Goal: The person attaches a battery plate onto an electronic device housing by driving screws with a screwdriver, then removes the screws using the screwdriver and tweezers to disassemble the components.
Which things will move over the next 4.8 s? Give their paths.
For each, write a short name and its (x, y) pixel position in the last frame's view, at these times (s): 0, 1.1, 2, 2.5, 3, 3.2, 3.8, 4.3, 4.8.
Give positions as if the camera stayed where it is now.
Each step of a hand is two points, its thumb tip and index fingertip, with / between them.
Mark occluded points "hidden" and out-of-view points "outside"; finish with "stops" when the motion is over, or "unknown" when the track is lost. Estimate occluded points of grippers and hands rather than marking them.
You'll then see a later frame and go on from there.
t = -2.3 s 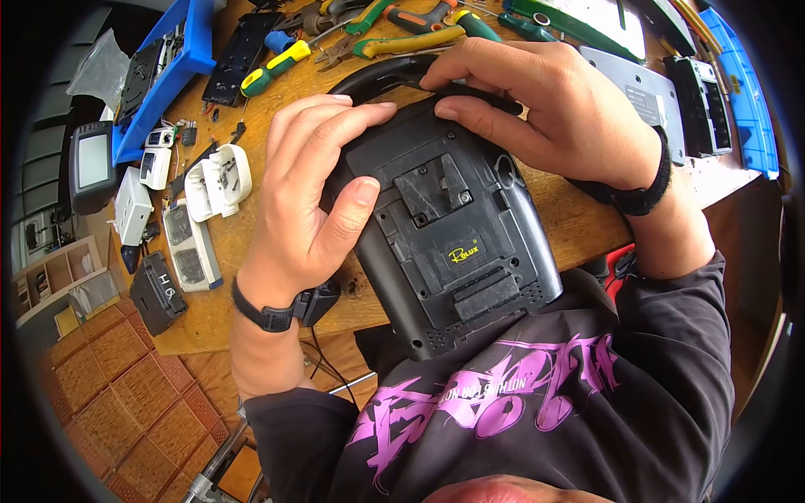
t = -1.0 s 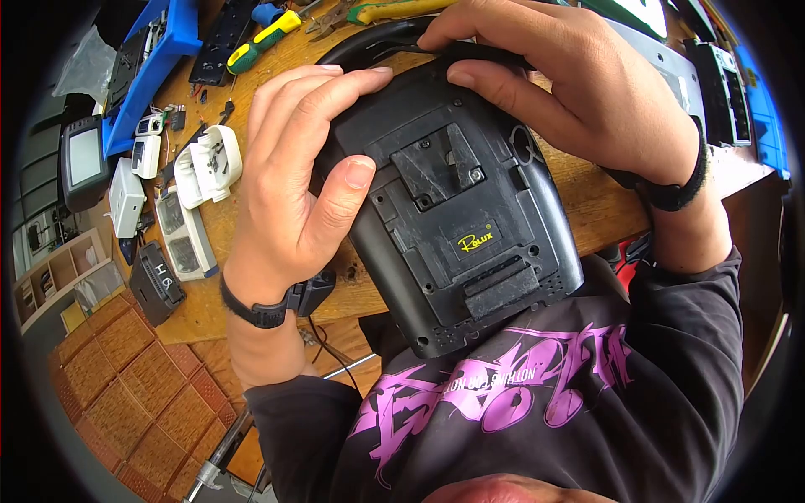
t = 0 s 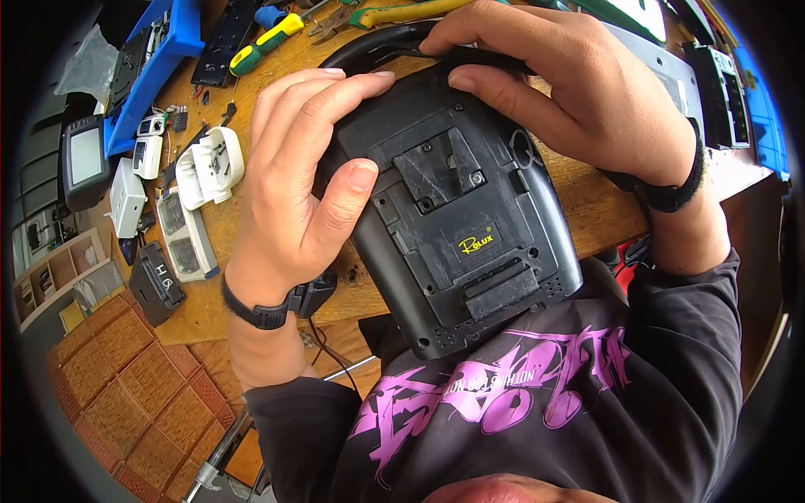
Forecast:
black tweezers: hidden (481, 56) (478, 39) (496, 14) (526, 47) (530, 61) (571, 101) (564, 109) (561, 131)

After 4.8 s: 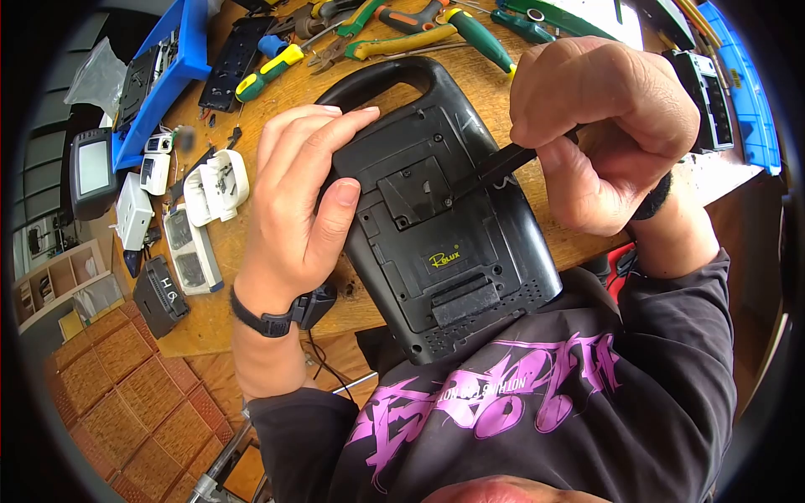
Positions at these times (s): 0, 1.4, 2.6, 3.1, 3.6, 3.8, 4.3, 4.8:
black tweezers: (516, 155) (501, 164) (454, 54) (485, 85) (514, 107) (515, 119) (520, 114) (522, 106)
right hand: (548, 136)/(538, 125) (481, 166)/(507, 142) (464, 93)/(474, 24) (488, 175)/(459, 107) (477, 205)/(475, 134) (478, 206)/(481, 145) (472, 205)/(484, 152) (474, 200)/(482, 146)

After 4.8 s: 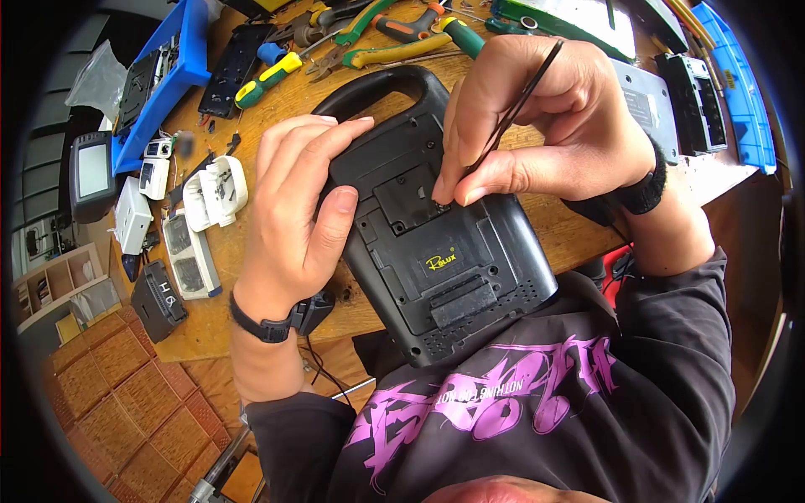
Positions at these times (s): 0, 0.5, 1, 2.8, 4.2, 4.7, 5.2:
black tweezers: (512, 113) (498, 104) (490, 79) (482, 121) stops
large green screwdriver with yellow collar: (460, 34) (460, 34) (460, 34) (467, 32) (513, 46) (509, 75) (514, 73)
right hand: (466, 205)/(473, 153) (465, 203)/(463, 157) (461, 174)/(457, 126) (465, 56)/(507, 60) (508, 108)/outside (492, 163)/(466, 28) (485, 155)/(465, 43)

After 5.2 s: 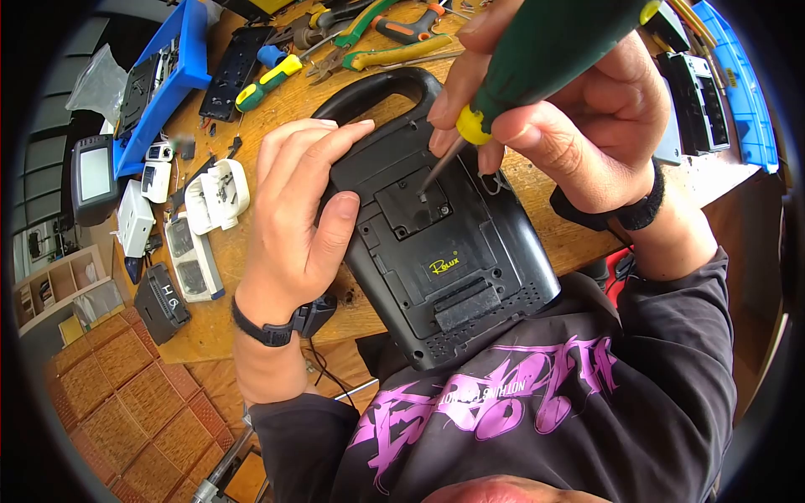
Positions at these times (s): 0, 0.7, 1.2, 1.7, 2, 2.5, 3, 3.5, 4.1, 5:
large green screwdriver with yellow collar: (516, 78) (509, 98) hidden hidden hidden hidden hidden hidden hidden hidden
small dark green screwdriver: hidden hidden (506, 39) (506, 39) (506, 39) (506, 39) (506, 39) (499, 33) hidden outside
right hand: (486, 160)/(465, 47) (462, 150)/(464, 125) (550, 317)/(567, 311) (619, 86)/(605, 102) unknown

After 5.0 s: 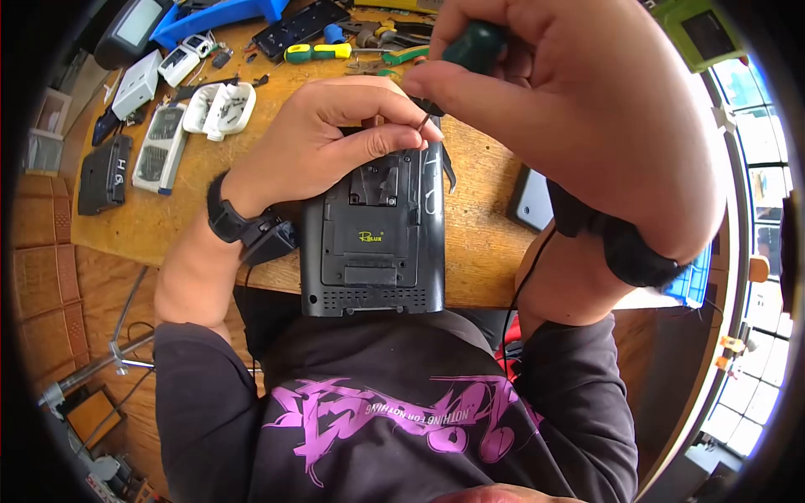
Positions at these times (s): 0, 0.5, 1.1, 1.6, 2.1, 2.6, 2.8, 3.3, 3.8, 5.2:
black Rolux battery plate: (371, 215) (371, 215) (371, 215) (371, 215) (371, 215) (371, 215) (371, 215) (371, 215) (371, 215) (459, 240)
small dark green screwdriver: (474, 46) (450, 59) (428, 65) (414, 79) (423, 86) (430, 76) (444, 69) (610, 78) (704, 117) (689, 88)
left hand: (412, 142)/(420, 132) (409, 143)/(424, 136) (408, 145)/(420, 139) (403, 146)/(410, 137) (403, 147)/(401, 139) (392, 143)/(406, 131) (401, 155)/(407, 149) (424, 162)/(425, 148) (423, 152)/(430, 137) (432, 167)/(436, 150)

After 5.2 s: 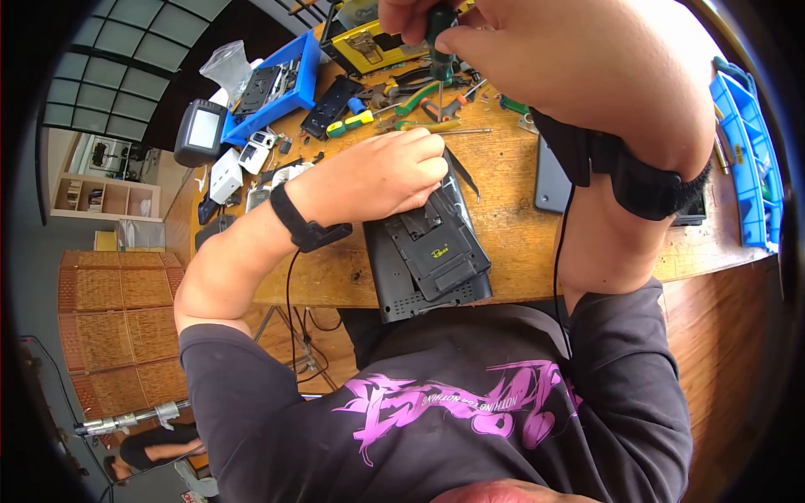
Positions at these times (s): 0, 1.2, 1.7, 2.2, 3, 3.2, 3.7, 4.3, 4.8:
black Rolux battery plate: (433, 239) (381, 233) (362, 217) (324, 217) (311, 172) (307, 160) (296, 156) (284, 158) (273, 159)
small dark green screwdriver: (441, 48) (389, 53) (356, 111) (350, 132) (312, 121) (305, 114) (319, 92) (330, 72) (286, 111)
left hand: (430, 190)/(424, 178) (322, 103)/(321, 100) (430, 263)/(413, 160) (392, 223)/(398, 151) (321, 132)/(343, 118) (302, 123)/(333, 107) (304, 129)/(333, 103) unknown
right hand: (510, 28)/(442, 17) (415, 26)/(387, 20) (347, 119)/(336, 110) (365, 120)/(357, 116) (318, 140)/(318, 132) (324, 105)/(326, 98) (358, 84)/(363, 79) (391, 40)/(398, 37) (283, 118)/(296, 110)

